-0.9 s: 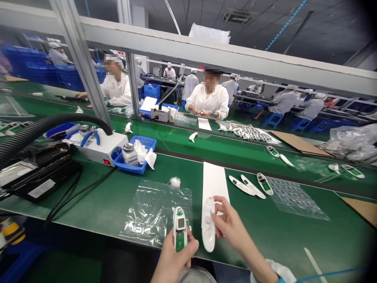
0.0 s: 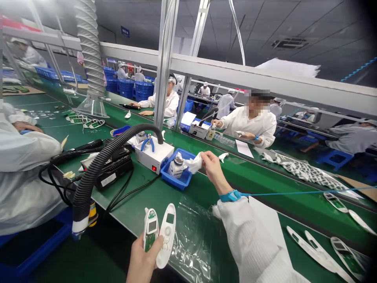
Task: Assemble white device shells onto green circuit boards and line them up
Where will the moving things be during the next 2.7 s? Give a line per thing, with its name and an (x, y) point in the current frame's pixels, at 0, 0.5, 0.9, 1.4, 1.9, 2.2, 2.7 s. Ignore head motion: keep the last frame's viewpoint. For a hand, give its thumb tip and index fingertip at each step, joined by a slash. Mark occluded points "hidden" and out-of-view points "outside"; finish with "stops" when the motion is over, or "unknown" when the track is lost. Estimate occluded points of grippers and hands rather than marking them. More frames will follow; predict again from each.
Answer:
white device body with green circuit board: (151, 230) (151, 226) (159, 236) (167, 241) (166, 240) (168, 243) (169, 244)
white front shell with display window: (167, 235) (167, 232) (174, 250) (180, 270) (182, 260) (183, 271) (184, 272)
white wiping cloth: (194, 164) (190, 177) (169, 216) (170, 235) (177, 231) (176, 236) (177, 237)
left hand: (168, 231)/(163, 236) (165, 230)/(159, 234) (172, 247)/(167, 246) (184, 245)/(177, 257) (180, 241)/(180, 241) (182, 245)/(181, 240) (182, 246)/(180, 236)
right hand: (200, 153)/(199, 160) (181, 163)/(177, 163) (174, 221)/(165, 224) (174, 244)/(172, 252) (181, 235)/(177, 242) (178, 246)/(175, 255) (181, 245)/(178, 255)

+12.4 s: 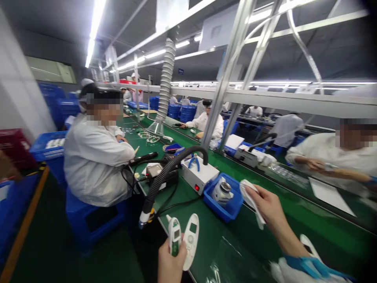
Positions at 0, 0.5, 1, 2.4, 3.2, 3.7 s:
white device body with green circuit board: (174, 237) (180, 254) (183, 266) outside (205, 279) (200, 274)
white front shell with display window: (190, 241) (197, 261) outside outside outside outside
white wiping cloth: (252, 200) (227, 192) outside (207, 279) (239, 269) (271, 223)
left hand: (186, 240)/(184, 238) (192, 257)/(191, 255) outside/(194, 281) outside outside outside
right hand: (245, 188)/(244, 187) (234, 195)/(225, 188) outside/(216, 258) outside outside (273, 210)/(269, 205)

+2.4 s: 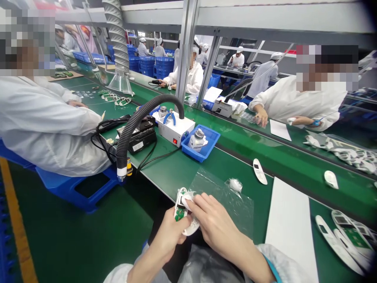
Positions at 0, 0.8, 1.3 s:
white device body with green circuit board: (181, 205) (179, 198) (176, 197)
white front shell with display window: (191, 226) (194, 209) (190, 203)
white wiping cloth: (187, 199) (208, 188) (234, 155)
left hand: (198, 212)/(188, 216) (194, 205)/(189, 206) (189, 201)/(185, 203)
right hand: (200, 216)/(184, 205) (216, 190)/(210, 195) (234, 142)/(232, 139)

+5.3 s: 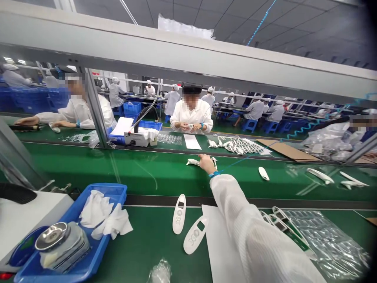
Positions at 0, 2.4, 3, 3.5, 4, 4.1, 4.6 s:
right hand: (197, 160)/(199, 158) outside outside outside unknown

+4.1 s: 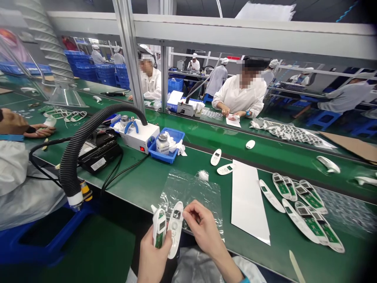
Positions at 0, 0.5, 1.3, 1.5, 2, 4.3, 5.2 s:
white device body with green circuit board: (159, 227) (166, 230) (112, 239) (63, 251) (74, 239) (226, 249) (236, 202)
white front shell with display window: (175, 230) (181, 230) (136, 226) (85, 230) (85, 227) (231, 248) (239, 204)
left hand: (171, 229)/(169, 226) (178, 230)/(175, 226) (92, 238)/(113, 227) (52, 241)/(78, 234) (61, 229)/(86, 229) (234, 255)/(224, 241) (245, 202)/(244, 209)
right hand: (185, 211)/(186, 220) (186, 213)/(190, 219) (130, 218)/(128, 223) (88, 210)/(84, 230) (87, 209)/(85, 228) (238, 237)/(220, 226) (253, 195)/(253, 197)

